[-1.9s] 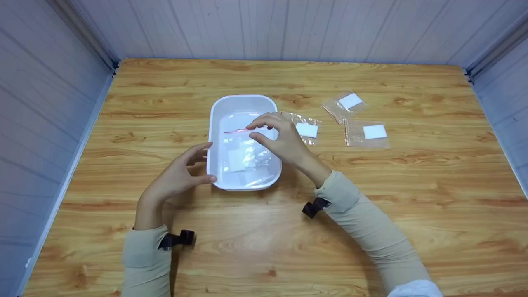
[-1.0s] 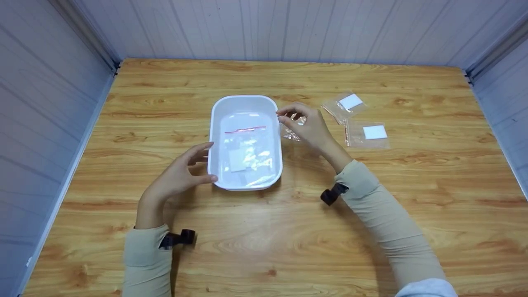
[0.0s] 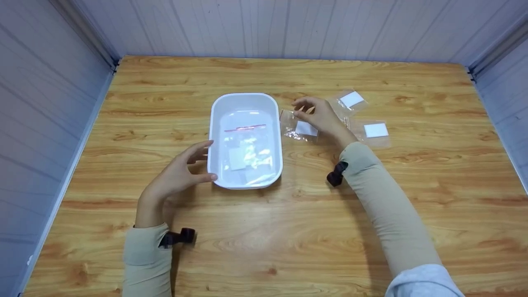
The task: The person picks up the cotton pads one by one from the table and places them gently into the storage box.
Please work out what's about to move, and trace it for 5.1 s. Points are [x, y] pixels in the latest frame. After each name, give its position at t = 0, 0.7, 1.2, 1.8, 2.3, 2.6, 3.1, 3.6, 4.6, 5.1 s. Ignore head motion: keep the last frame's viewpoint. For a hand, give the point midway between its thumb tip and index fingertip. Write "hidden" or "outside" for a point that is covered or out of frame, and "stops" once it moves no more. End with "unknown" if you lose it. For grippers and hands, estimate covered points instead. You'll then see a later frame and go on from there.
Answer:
cotton pad in clear zip bag: [300, 127] [300, 126] [299, 127] [299, 127] [300, 128] [302, 128] [305, 124] [307, 116] [302, 118] [289, 120]
right hand: [291, 107] [288, 110] [287, 113] [288, 117] [289, 118] [293, 117] [301, 109] [308, 102] [309, 105] [297, 107]

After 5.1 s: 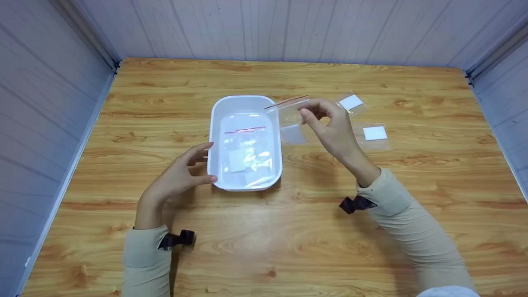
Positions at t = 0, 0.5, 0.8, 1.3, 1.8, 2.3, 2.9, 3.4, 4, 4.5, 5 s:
cotton pad in clear zip bag: [289, 122] [270, 129] [256, 138] [243, 151] [240, 157] [243, 162] [248, 154] stops
right hand: [297, 109] [277, 115] [262, 124] [247, 137] [245, 147] [248, 151] [257, 138] [272, 125] [289, 120] [308, 120] [325, 119]

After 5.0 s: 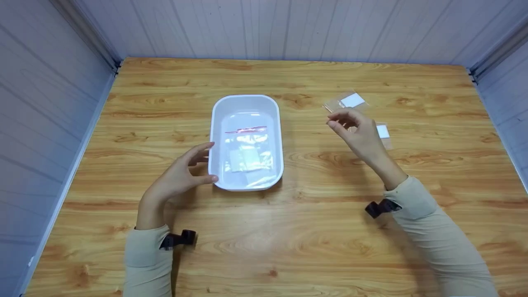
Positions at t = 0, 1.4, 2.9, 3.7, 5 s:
cotton pad in clear zip bag: [380, 134] [380, 134] [365, 133] [365, 132] [360, 125]
right hand: [326, 118] [353, 123] [347, 134] [348, 133] [360, 124]

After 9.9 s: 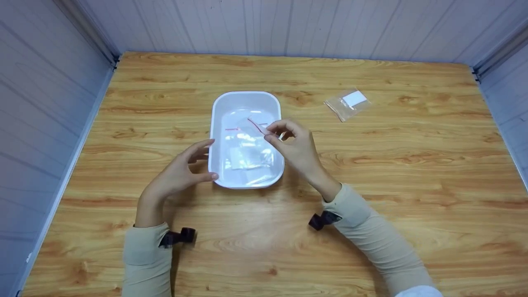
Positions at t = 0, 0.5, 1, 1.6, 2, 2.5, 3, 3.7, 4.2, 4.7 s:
cotton pad in clear zip bag: [249, 134] [243, 144] [240, 154] stops
right hand: [263, 132] [254, 140] [248, 149] [241, 156] [244, 152] [256, 140] [271, 128] [292, 113] [308, 109] [317, 105]

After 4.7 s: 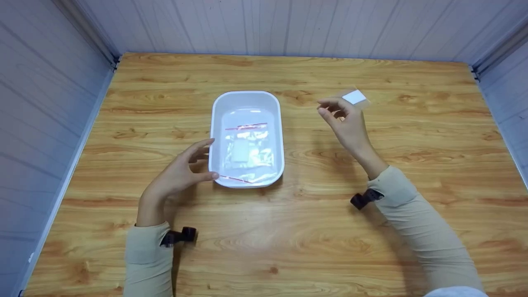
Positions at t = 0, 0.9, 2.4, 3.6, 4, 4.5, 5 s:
right hand: [317, 104] [336, 98] [336, 106] [337, 109] [338, 107] [340, 108] [343, 105]

